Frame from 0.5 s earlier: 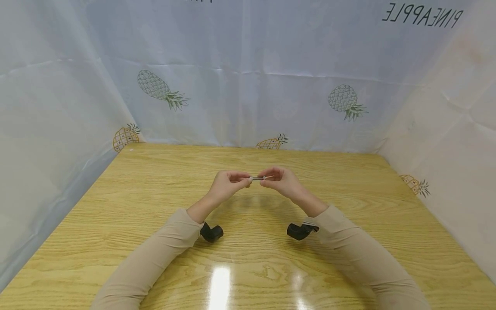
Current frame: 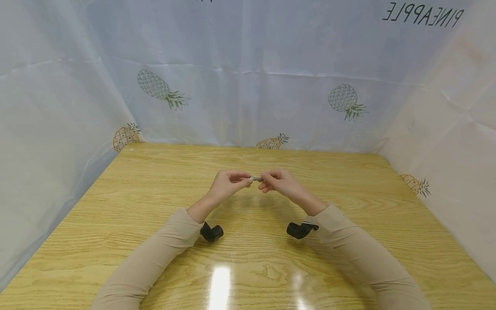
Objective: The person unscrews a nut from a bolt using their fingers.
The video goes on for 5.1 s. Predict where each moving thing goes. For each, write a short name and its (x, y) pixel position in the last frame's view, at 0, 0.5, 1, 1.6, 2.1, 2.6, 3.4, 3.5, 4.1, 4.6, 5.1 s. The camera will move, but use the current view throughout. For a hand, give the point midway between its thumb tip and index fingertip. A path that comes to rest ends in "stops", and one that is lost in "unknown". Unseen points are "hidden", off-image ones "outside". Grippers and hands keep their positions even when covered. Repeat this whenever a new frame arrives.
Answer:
silver metal bolt: (257, 179) (257, 178) (257, 178) (256, 179) (256, 178) (256, 179) (251, 180) (250, 181) (247, 183) (244, 184) (242, 185)
small silver hex nut: (265, 178) (265, 178) (265, 178) (264, 178) (264, 178) (265, 179) (272, 181) (272, 181) (280, 181) (283, 184) (283, 187)
left hand: (251, 179) (251, 179) (251, 179) (252, 180) (250, 179) (251, 180) (245, 181) (244, 181) (241, 183) (238, 184) (237, 185)
right hand: (260, 178) (260, 180) (260, 180) (259, 180) (261, 180) (263, 180) (270, 182) (271, 182) (279, 182) (282, 186) (283, 189)

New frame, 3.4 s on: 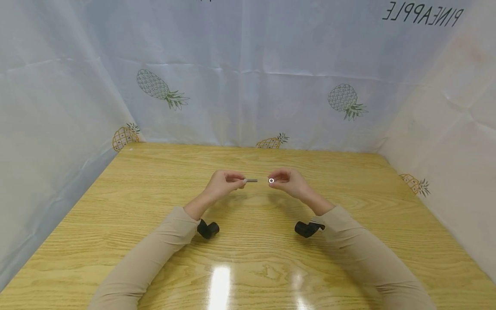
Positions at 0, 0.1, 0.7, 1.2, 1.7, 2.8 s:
silver metal bolt: (250, 180) (250, 181) (246, 183) (244, 184) (242, 185) (239, 191)
small silver hex nut: (271, 181) (272, 181) (280, 181) (283, 183) (283, 186) (282, 191)
left hand: (245, 181) (244, 181) (240, 182) (238, 184) (236, 185) (234, 192)
right hand: (269, 182) (271, 182) (279, 182) (282, 186) (283, 189) (282, 194)

